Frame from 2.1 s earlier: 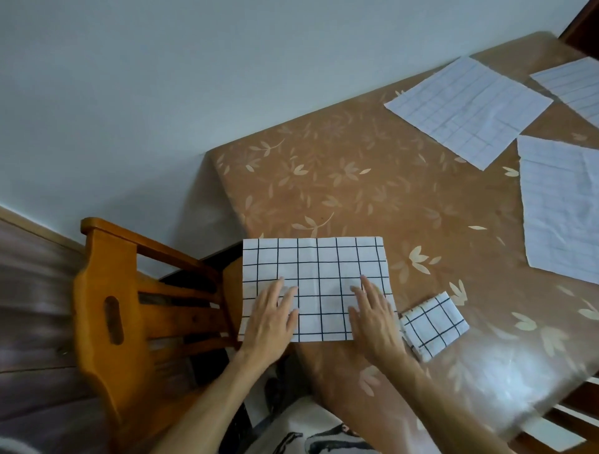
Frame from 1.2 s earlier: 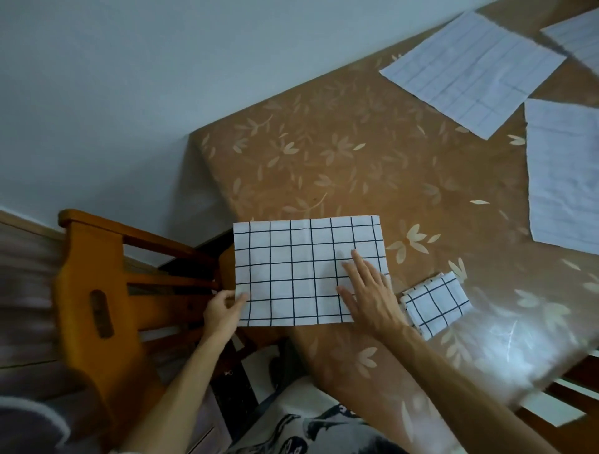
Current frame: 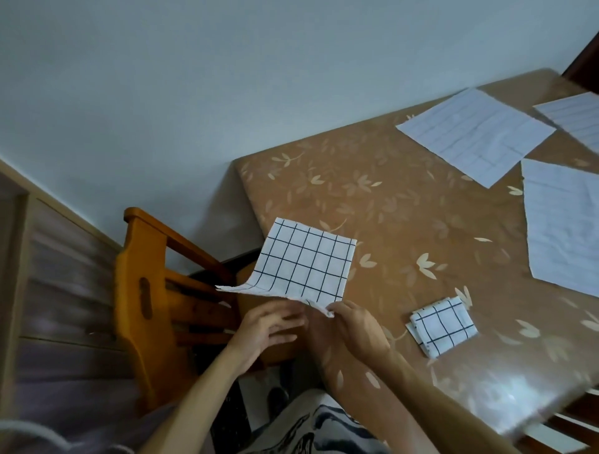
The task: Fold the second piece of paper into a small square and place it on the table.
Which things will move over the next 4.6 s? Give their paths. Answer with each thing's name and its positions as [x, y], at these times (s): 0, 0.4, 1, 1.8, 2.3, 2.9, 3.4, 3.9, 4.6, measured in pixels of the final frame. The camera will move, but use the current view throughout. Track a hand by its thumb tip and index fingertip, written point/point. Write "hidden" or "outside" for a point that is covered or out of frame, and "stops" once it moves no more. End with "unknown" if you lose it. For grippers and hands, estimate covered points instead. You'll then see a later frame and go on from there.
white grid-patterned sheet: [299, 267] [318, 275] [317, 279] [328, 277] [332, 277] [330, 283] [332, 280] [328, 281] [322, 282]
left hand: [286, 319]/[298, 310] [275, 302]/[255, 286] [279, 298]/[267, 282] [291, 305]/[289, 304] [294, 300]/[292, 303] [289, 309]/[289, 312] [318, 291]/[318, 271] [317, 302]/[305, 273] [279, 299]/[274, 297]
right hand: [336, 317]/[327, 311] [365, 301]/[364, 312] [363, 306]/[366, 307] [378, 302]/[381, 311] [379, 303]/[382, 312] [379, 302]/[382, 302] [360, 294]/[358, 274] [348, 294]/[362, 271] [320, 330]/[321, 297]

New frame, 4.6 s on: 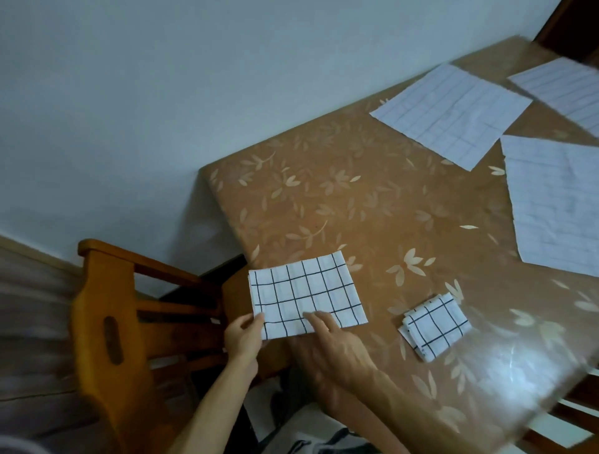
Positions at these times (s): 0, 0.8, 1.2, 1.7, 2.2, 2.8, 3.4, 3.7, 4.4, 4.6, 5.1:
white grid-patterned sheet: [306, 295] [300, 345] [314, 321] [317, 318] [318, 323] [321, 325] [330, 323] [326, 318] [326, 318] [321, 324] [298, 313]
left hand: [262, 319]/[257, 315] [268, 350]/[265, 319] [279, 349]/[285, 350] [285, 332]/[287, 339] [287, 335]/[287, 343] [287, 338]/[282, 340] [320, 343]/[328, 313] [326, 351]/[321, 311] [311, 328]/[303, 302] [287, 320]/[273, 315] [271, 332]/[272, 333]
right hand: [308, 348]/[306, 313] [326, 360]/[318, 350] [353, 339]/[343, 335] [359, 332]/[356, 332] [360, 328]/[367, 348] [362, 334]/[363, 328] [361, 338]/[364, 331] [320, 342]/[328, 314] [335, 339]/[352, 309] [335, 337]/[352, 308] [300, 356]/[297, 333]

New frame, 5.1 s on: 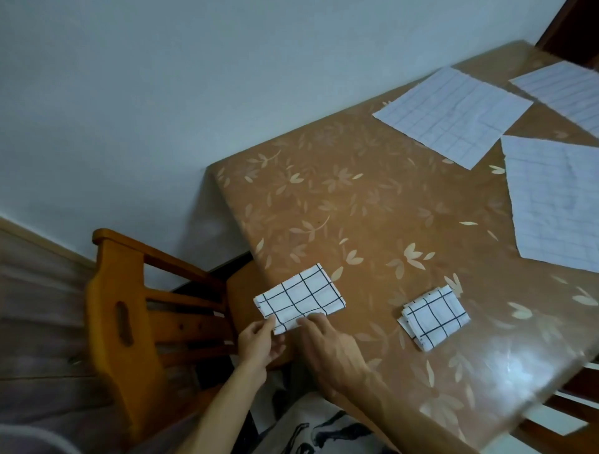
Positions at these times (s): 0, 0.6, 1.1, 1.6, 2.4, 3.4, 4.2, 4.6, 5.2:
white grid-patterned sheet: [299, 298] [327, 312] [339, 316] [339, 319] [342, 321] [348, 315] [355, 333] stops
left hand: [274, 319]/[275, 321] [297, 350]/[292, 333] [318, 335]/[314, 333] [320, 328]/[319, 321] [320, 312]/[310, 327] [340, 327]/[342, 337] [347, 339]/[342, 306] [349, 336]/[345, 302] [354, 356]/[351, 328]
right hand: [301, 342]/[299, 320] [341, 338]/[332, 331] [358, 331]/[352, 335] [363, 333]/[361, 331] [369, 336]/[376, 334] [367, 323]/[364, 299] [358, 331]/[359, 304] [352, 334]/[358, 303] [356, 341]/[359, 305]

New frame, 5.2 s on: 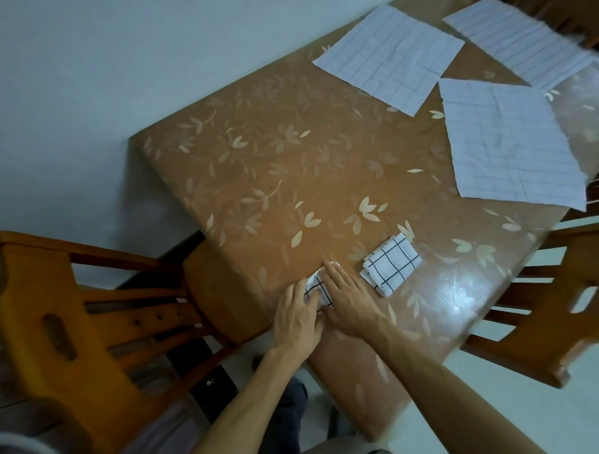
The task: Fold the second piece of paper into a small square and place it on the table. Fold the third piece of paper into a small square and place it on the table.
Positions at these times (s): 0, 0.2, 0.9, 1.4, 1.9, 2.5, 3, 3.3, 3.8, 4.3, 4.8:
white grid-patterned sheet: [510, 142] [510, 142] [510, 142] [510, 142] [510, 142] [505, 142] [497, 147] [503, 149] [497, 180] [492, 197] [477, 184]
left hand: [323, 315]/[317, 290] [329, 317]/[324, 294] [432, 314]/[416, 306] [516, 265]/[503, 261] [521, 212]/[517, 214] [539, 188]/[522, 173] [558, 208]/[529, 185] [533, 216]/[521, 211] [533, 235]/[515, 232] [523, 238]/[517, 239] [482, 215]/[466, 215]
right hand: [323, 301]/[322, 266] [331, 307]/[330, 270] [507, 301]/[481, 287] [595, 268]/[571, 251] [589, 214]/[571, 204] [597, 196]/outside outside/[580, 160] outside [562, 161]/[564, 162] [559, 154]/[562, 163] [551, 131]/[553, 141]

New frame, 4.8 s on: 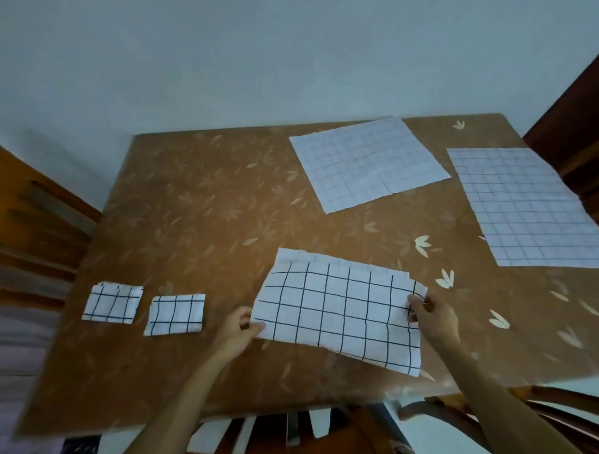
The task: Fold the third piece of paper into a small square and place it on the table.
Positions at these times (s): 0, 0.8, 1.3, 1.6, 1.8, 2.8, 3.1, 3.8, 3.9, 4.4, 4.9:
white grid-patterned sheet: [339, 309] [342, 303] [339, 304] [338, 307] [328, 306] [291, 321] [288, 338] [290, 336] [285, 333] [293, 334] [294, 333]
left hand: [265, 325]/[259, 316] [287, 308]/[258, 293] [281, 319]/[256, 320] [290, 323]/[270, 292] [307, 361]/[316, 328] [252, 337]/[260, 339] [252, 337]/[258, 339] [263, 375]/[260, 360] [255, 365]/[252, 362] [268, 388]/[252, 361] [244, 353]/[241, 354]
right hand: [414, 296]/[413, 308] [374, 330]/[370, 309] [406, 352]/[409, 336] [390, 364]/[408, 356] [357, 374]/[383, 362] [342, 358]/[344, 312] [322, 366]/[335, 323] [326, 327]/[349, 297] [322, 322]/[347, 291] [338, 339]/[349, 317] [337, 337]/[348, 323]

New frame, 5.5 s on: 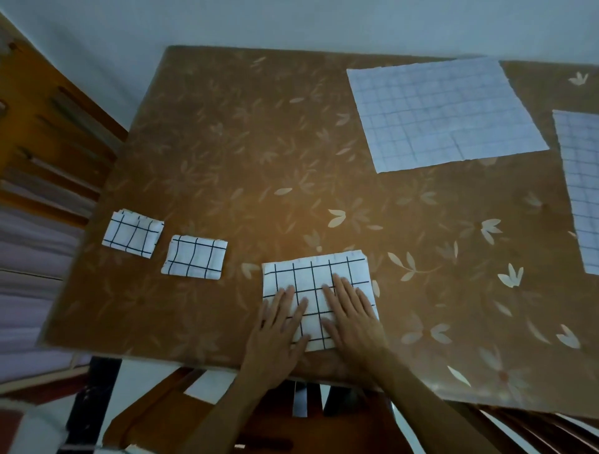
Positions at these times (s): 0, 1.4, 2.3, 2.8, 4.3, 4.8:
white grid-patterned sheet: [316, 296] [338, 306] [327, 325] [329, 315] [341, 311] [341, 331]
left hand: [308, 332]/[303, 297] [308, 277]/[319, 279] [277, 292]/[295, 297] [290, 314]/[306, 280] [323, 308]/[325, 300] [307, 308]/[319, 307]
right hand: [325, 316]/[331, 285] [358, 312]/[352, 301] [386, 309]/[370, 312] [366, 309]/[368, 284] [362, 319]/[359, 313] [379, 323]/[364, 321]

